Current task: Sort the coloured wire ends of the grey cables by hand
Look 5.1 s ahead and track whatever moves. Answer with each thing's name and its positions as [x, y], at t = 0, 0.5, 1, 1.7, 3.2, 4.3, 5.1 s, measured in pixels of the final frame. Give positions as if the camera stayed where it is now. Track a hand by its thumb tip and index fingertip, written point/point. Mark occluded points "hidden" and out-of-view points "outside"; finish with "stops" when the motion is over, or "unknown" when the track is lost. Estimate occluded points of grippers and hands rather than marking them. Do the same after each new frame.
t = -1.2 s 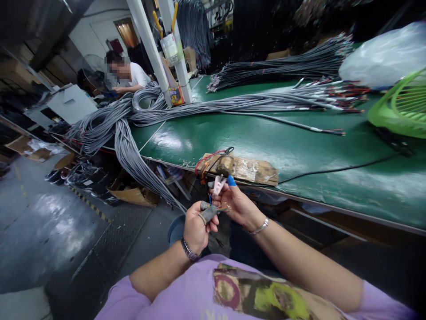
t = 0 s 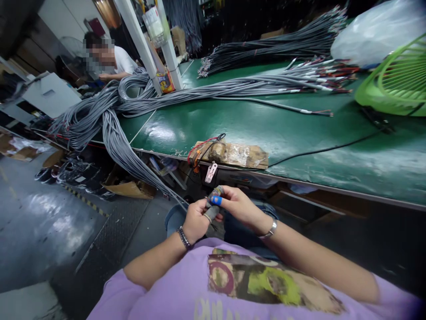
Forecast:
grey cable with coloured wire ends: [210, 209] [201, 200] [198, 196] [201, 201] [202, 201] [201, 200] [203, 195]
left hand: [223, 207]/[218, 211] [207, 198]/[206, 203] [202, 195]/[203, 201] [208, 200]/[207, 207] [209, 200]/[208, 207] [206, 199]/[205, 206] [209, 193]/[210, 200]
right hand: [210, 199]/[214, 202] [209, 194]/[215, 198] [221, 176]/[217, 186] [202, 196]/[207, 197] [207, 192]/[211, 196] [205, 196]/[209, 198] [215, 164]/[209, 173]

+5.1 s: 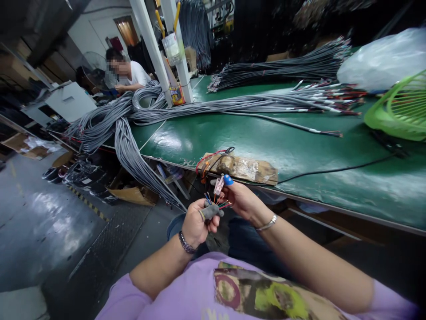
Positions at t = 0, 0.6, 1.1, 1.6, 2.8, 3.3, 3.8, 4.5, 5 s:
grey cable with coloured wire ends: [212, 206] [212, 204] [211, 205] [210, 201] [210, 204] [212, 202] [204, 202] [208, 201] [211, 211]
left hand: [218, 205]/[218, 212] [218, 203]/[218, 210] [217, 205]/[216, 213] [215, 202]/[215, 207] [216, 202]/[216, 208] [216, 201]/[216, 207] [209, 202]/[210, 207] [212, 203]/[213, 206] [223, 213]/[218, 219]
right hand: [224, 176]/[218, 185] [224, 175]/[218, 186] [223, 177]/[218, 182] [226, 175]/[214, 184] [227, 177]/[218, 185] [223, 173]/[216, 182] [222, 177]/[217, 182] [224, 176]/[216, 183] [216, 208]/[219, 210]

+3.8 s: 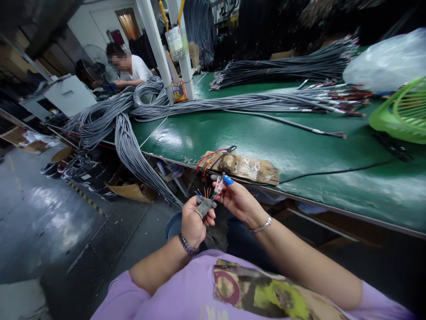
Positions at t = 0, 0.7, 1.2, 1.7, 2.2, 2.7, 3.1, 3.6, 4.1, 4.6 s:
grey cable with coloured wire ends: [205, 200] [209, 199] [212, 210] [211, 204] [207, 204] [207, 204] [208, 201] stops
left hand: [210, 201]/[211, 205] [213, 201]/[214, 204] [223, 212]/[219, 217] [217, 205]/[217, 211] [214, 203]/[213, 210] [215, 204]/[214, 210] [213, 202]/[214, 208] [217, 199]/[218, 205] [217, 202]/[216, 207] [214, 200]/[214, 203]
right hand: [224, 175]/[218, 180] [225, 174]/[217, 181] [216, 206]/[219, 208] [222, 195]/[220, 200] [217, 201]/[221, 205] [213, 199]/[214, 203] [232, 179]/[226, 188] [230, 174]/[216, 186] [230, 171]/[217, 182] [226, 174]/[215, 183]

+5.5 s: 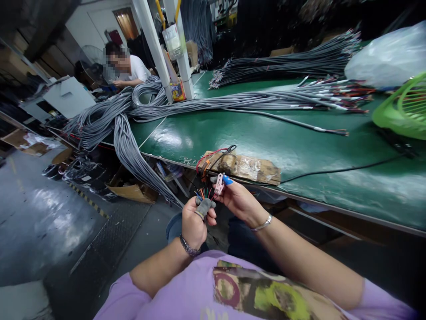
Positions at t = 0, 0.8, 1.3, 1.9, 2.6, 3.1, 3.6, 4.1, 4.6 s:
grey cable with coloured wire ends: [204, 198] [207, 198] [211, 210] [206, 198] [210, 199] [202, 212] hidden hidden hidden
left hand: [210, 199]/[210, 204] [212, 199]/[212, 205] [220, 209]/[219, 215] [213, 198]/[213, 204] [216, 199]/[215, 205] [216, 208]/[214, 208] [184, 154]/[182, 149] [187, 150]/[184, 142] [190, 149]/[185, 141]
right hand: [223, 177]/[217, 181] [228, 173]/[217, 183] [217, 204]/[217, 205] [223, 176]/[218, 186] [226, 174]/[216, 183] [234, 186]/[229, 196] [259, 195]/[250, 197] [251, 117]/[249, 113] [234, 105]/[240, 89]

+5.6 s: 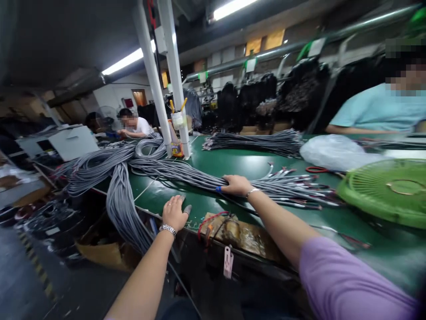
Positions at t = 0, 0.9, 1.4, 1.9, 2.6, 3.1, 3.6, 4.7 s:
bundle of long grey cables: [213, 182] [216, 186] [229, 187] [235, 189] [228, 187] [230, 187] [237, 189] [231, 196]
left hand: [188, 206]/[184, 197] [186, 207]/[183, 198] [186, 207]/[183, 198] [211, 200]/[209, 183] [187, 191]/[186, 174] [187, 192]/[190, 183] [203, 200]/[202, 183] [186, 194]/[190, 189]
right hand: [219, 188]/[223, 181] [276, 205]/[265, 195] [290, 189]/[289, 180] [297, 192]/[297, 187] [299, 192]/[297, 187] [299, 194]/[295, 186] [297, 196]/[291, 185] [323, 187]/[315, 180]

